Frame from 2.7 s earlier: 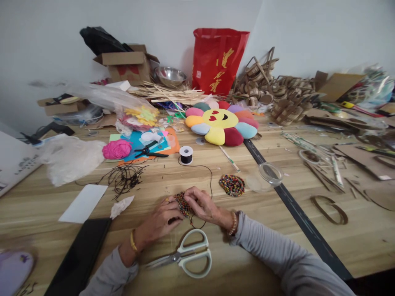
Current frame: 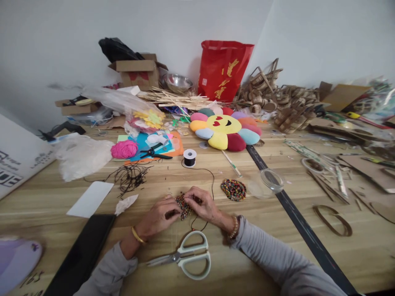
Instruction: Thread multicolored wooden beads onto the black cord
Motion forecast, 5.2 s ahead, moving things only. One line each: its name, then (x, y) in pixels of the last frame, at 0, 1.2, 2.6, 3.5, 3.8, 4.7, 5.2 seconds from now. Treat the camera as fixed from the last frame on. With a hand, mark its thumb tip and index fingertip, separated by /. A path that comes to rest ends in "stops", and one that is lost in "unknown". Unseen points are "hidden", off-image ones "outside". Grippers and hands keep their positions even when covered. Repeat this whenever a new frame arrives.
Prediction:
left hand: (181, 212)/(182, 216) (178, 209)/(178, 207) (180, 212)/(179, 212) (180, 210)/(177, 212) (179, 214)/(175, 215) (177, 213)/(177, 216) (176, 209)/(175, 208)
right hand: (185, 199)/(185, 202) (183, 207)/(184, 211) (180, 216)/(184, 210) (182, 213)/(182, 214) (181, 214)/(180, 215) (181, 209)/(180, 209) (183, 209)/(184, 212)

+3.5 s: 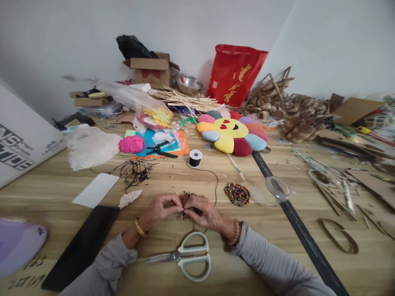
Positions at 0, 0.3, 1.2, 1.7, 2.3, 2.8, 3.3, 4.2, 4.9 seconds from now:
right hand: (186, 212)/(185, 213) (185, 213)/(183, 214) (185, 208)/(184, 208) (186, 208)/(187, 212) (186, 209)/(187, 213) (186, 209)/(187, 213) (184, 213)/(185, 212) (182, 221)/(185, 212) (184, 210)/(184, 210)

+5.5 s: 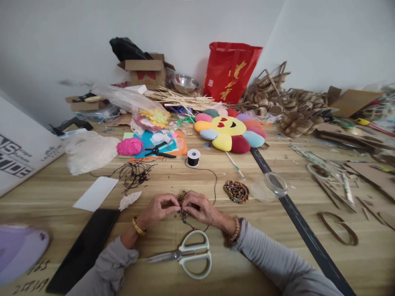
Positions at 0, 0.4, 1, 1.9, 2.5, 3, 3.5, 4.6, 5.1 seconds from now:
black cord: (215, 196) (216, 195) (215, 195) (216, 195) (215, 195) (215, 194) (215, 193) (210, 199) (210, 207)
left hand: (180, 208)/(178, 210) (170, 210)/(171, 212) (177, 207)/(176, 206) (178, 208)/(177, 207) (179, 208)/(179, 207) (180, 208)/(180, 208) (181, 208)/(180, 207) (170, 217)/(168, 218) (173, 216)/(169, 217)
right hand: (184, 209)/(184, 211) (184, 208)/(185, 210) (185, 208)/(186, 211) (185, 208)/(186, 211) (185, 208)/(186, 211) (185, 209)/(186, 211) (183, 208)/(185, 208) (194, 230)/(191, 230) (199, 272)/(188, 248)

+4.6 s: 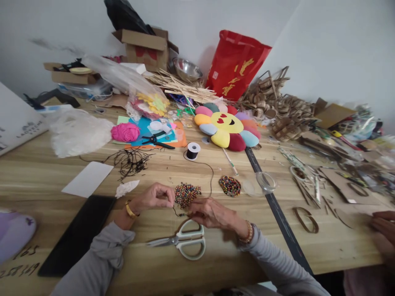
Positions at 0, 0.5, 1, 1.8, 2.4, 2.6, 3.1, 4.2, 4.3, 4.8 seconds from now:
white-handled scissors: (181, 239) (181, 243) (184, 261) stops
left hand: (173, 207)/(170, 207) (175, 206)/(170, 206) (181, 208)/(177, 209) (177, 205)/(179, 207) (182, 204)/(182, 209) (183, 203)/(184, 206) (185, 203)/(182, 201) (183, 203)/(183, 203) stops
right hand: (193, 219)/(190, 219) (196, 254)/(186, 234) unknown

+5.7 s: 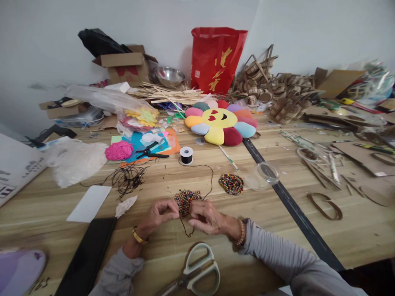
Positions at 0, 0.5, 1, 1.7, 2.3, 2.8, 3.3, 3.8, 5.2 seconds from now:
right hand: (189, 225)/(197, 224) (186, 218)/(185, 218) (187, 213)/(186, 215) (187, 214)/(186, 216) (187, 215)/(186, 218) (187, 215)/(186, 218) (187, 215)/(186, 218) (185, 218)/(185, 215) (186, 220)/(185, 222)

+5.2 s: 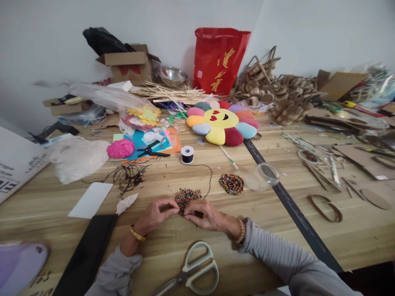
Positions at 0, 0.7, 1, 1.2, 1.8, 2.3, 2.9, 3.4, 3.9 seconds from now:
small wooden bead: hidden hidden hidden hidden hidden (183, 215) (182, 210) (180, 204) (180, 204)
left hand: (179, 211)/(178, 213) (178, 211)/(180, 213) (177, 209)/(179, 211) (177, 208)/(179, 210) (179, 211)/(180, 213) (181, 214)/(183, 217) (180, 210)/(181, 211) (178, 207)/(179, 205) (179, 207)/(179, 205)
right hand: (186, 218)/(185, 220) (187, 210)/(188, 213) (188, 209)/(188, 212) (188, 207)/(189, 210) (187, 207)/(189, 209) (188, 207)/(189, 209) (188, 208)/(189, 210) (187, 209)/(188, 211) (188, 211)/(188, 213)

